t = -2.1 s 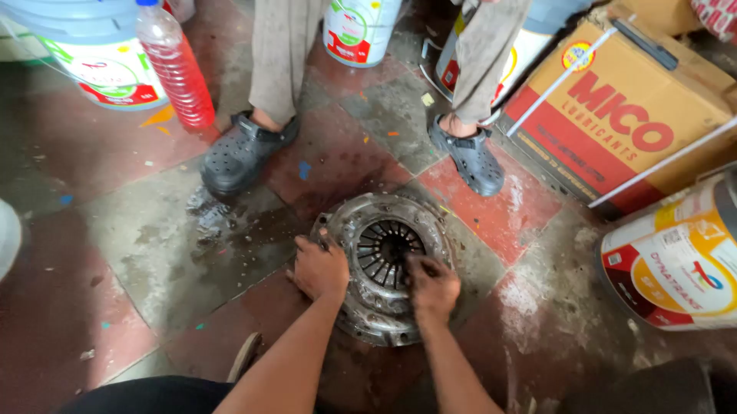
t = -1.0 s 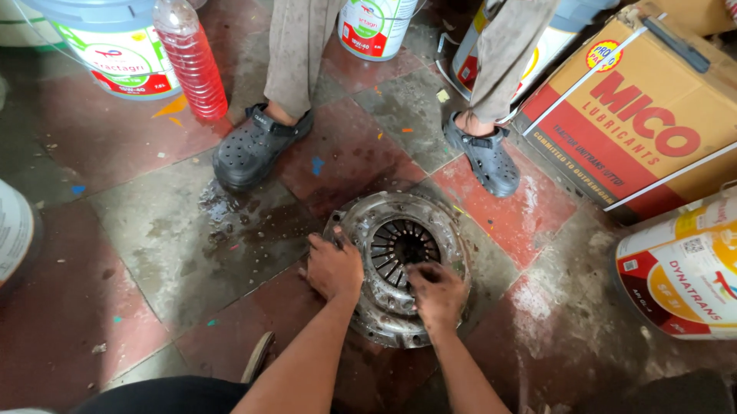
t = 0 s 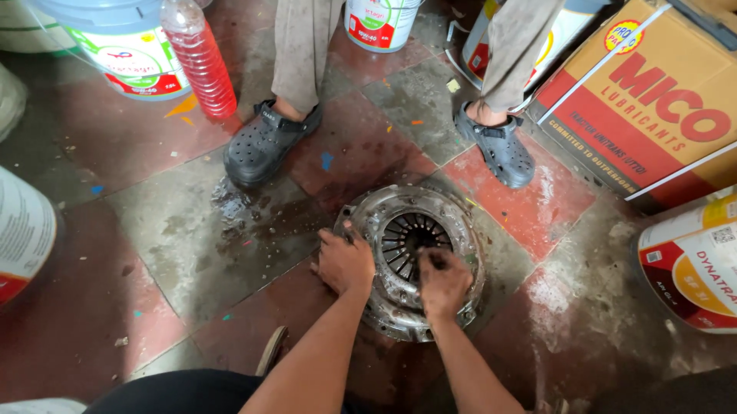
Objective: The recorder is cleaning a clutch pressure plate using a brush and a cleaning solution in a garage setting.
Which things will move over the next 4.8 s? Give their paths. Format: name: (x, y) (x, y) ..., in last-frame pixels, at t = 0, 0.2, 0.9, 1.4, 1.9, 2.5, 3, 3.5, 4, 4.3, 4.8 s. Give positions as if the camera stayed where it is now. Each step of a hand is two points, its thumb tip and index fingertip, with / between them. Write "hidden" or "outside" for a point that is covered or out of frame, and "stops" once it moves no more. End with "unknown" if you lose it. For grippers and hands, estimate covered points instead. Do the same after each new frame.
small dark scrubbing brush: (436, 261) (432, 266) (447, 273) (425, 269) (404, 268) (405, 267) (412, 269) (449, 274) (450, 272) (441, 283) (477, 306)
right hand: (425, 252)/(424, 255) (417, 258)/(420, 262) (431, 279)/(432, 269) (423, 286)/(413, 271) (411, 282)/(406, 271) (403, 283)/(404, 271) (416, 285)/(413, 271) (442, 287)/(444, 287) (450, 280)/(458, 268) (437, 282)/(440, 276) (470, 300)/(482, 304)

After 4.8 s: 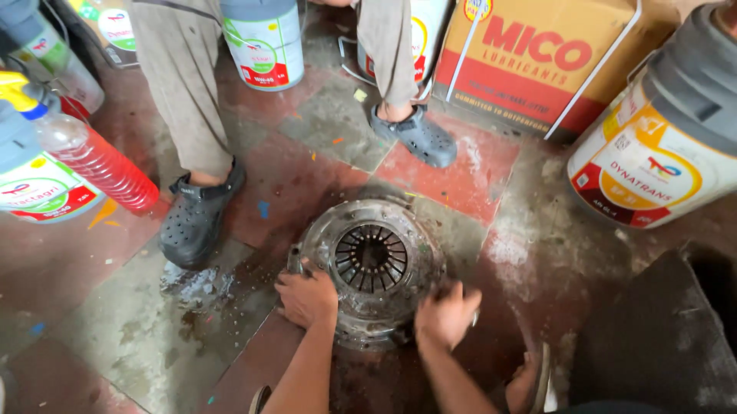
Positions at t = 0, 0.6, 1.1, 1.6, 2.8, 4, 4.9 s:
round metal clutch pressure plate: (368, 268) (372, 270) (365, 283) (355, 282) (353, 282) (362, 284) (354, 287)
small dark scrubbing brush: (441, 291) (434, 296) (420, 280) (376, 295) (375, 297) (377, 301) (379, 292)
left hand: (304, 258)/(286, 275) (318, 249)/(288, 262) (312, 278)/(275, 291) (303, 285)/(278, 292) stops
right hand: (432, 288)/(444, 287) (430, 287)/(439, 286) (418, 281)/(422, 272) (365, 299)/(364, 294) (365, 298)/(367, 295) (375, 301)/(373, 297) (371, 295)/(371, 290)

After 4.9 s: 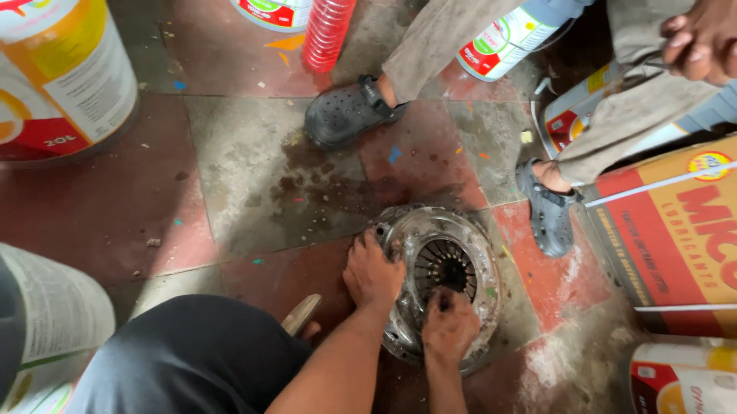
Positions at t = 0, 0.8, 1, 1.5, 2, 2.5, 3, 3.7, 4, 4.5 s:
small dark scrubbing brush: (443, 301) (459, 321) (458, 314) (471, 308) (453, 307) (441, 297) (442, 298) (441, 295) (445, 296) (445, 302)
right hand: (435, 297)/(437, 293) (461, 304)/(455, 293) (471, 299)/(453, 289) (482, 311)/(474, 292) (441, 301)/(439, 295) (428, 299)/(426, 299) (433, 291)/(435, 289) (431, 293)/(434, 287) (436, 292)/(437, 289) (437, 295)/(439, 294)

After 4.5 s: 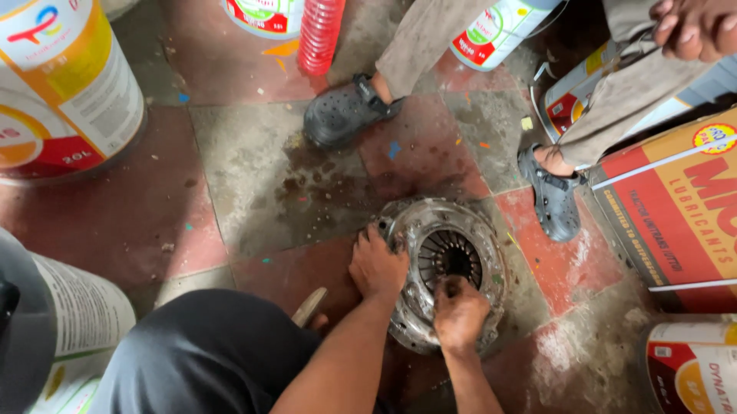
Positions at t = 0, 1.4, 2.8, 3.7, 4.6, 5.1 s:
small dark scrubbing brush: (451, 289) (441, 280) (441, 269) (436, 269) (437, 282) (503, 345)
left hand: (402, 241)/(372, 225) (404, 236)/(377, 224) (408, 228)/(378, 216) (398, 233)/(366, 218) (402, 234)/(372, 221) (411, 236)/(390, 215)
right hand: (443, 282)/(444, 280) (433, 282)/(431, 283) (440, 274)/(442, 273) (432, 269)/(440, 272) (435, 276)/(435, 286) (505, 332)/(513, 340)

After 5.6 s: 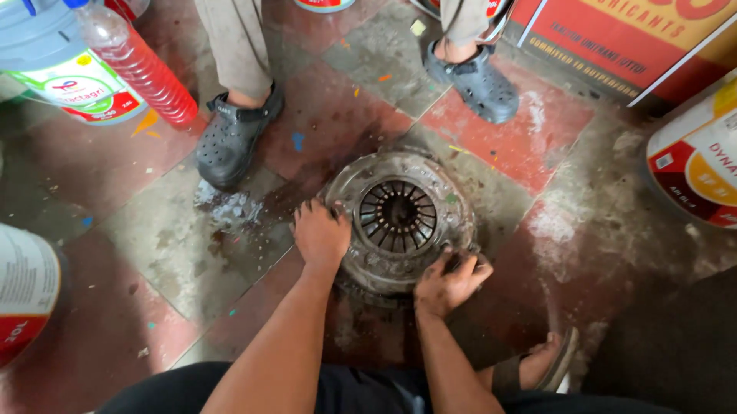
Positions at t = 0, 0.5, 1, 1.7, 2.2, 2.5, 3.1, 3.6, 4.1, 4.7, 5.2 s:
small dark scrubbing brush: (454, 263) (473, 227) (414, 238) (398, 239) (399, 236) stops
left hand: (337, 204)/(319, 199) (340, 222)/(318, 225) (348, 227)/(319, 224) stops
right hand: (449, 248)/(459, 253) (467, 213)/(474, 220) (404, 241)/(404, 235) (392, 237)/(391, 232) (392, 235)/(394, 232) (390, 237)/(393, 235) (394, 236)/(396, 232) (391, 243)/(384, 236) (387, 242)/(387, 241) (390, 245)/(387, 241) (386, 238)/(392, 238)

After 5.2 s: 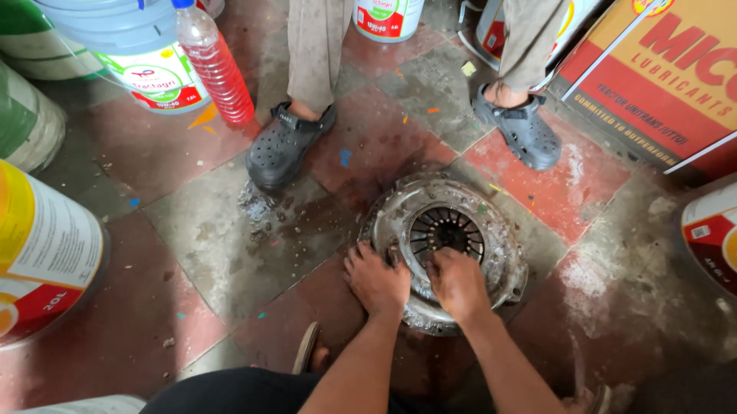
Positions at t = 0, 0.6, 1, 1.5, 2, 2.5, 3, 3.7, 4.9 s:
round metal clutch pressure plate: (444, 251) (444, 250) (444, 250) (443, 250) (443, 250) (443, 250) (442, 244) (439, 245) (428, 248)
small dark scrubbing brush: (436, 263) (441, 262) (443, 261) (480, 274) (473, 270) (530, 271) (494, 271) (494, 268) (494, 280)
left hand: (396, 252)/(364, 243) (394, 249)/(359, 241) (393, 248)/(362, 242) (394, 249)/(364, 241) (394, 250)/(365, 242) (398, 248)/(365, 239) (393, 204)/(387, 180) (405, 189)/(398, 170) (375, 224)/(346, 205)
right hand: (429, 265)/(435, 266) (434, 262)/(436, 261) (436, 263)/(446, 262) (470, 269)/(478, 269) (458, 265)/(463, 266) (519, 256)/(522, 264) (489, 257)/(496, 263) (485, 254)/(495, 259) (491, 270)/(500, 273)

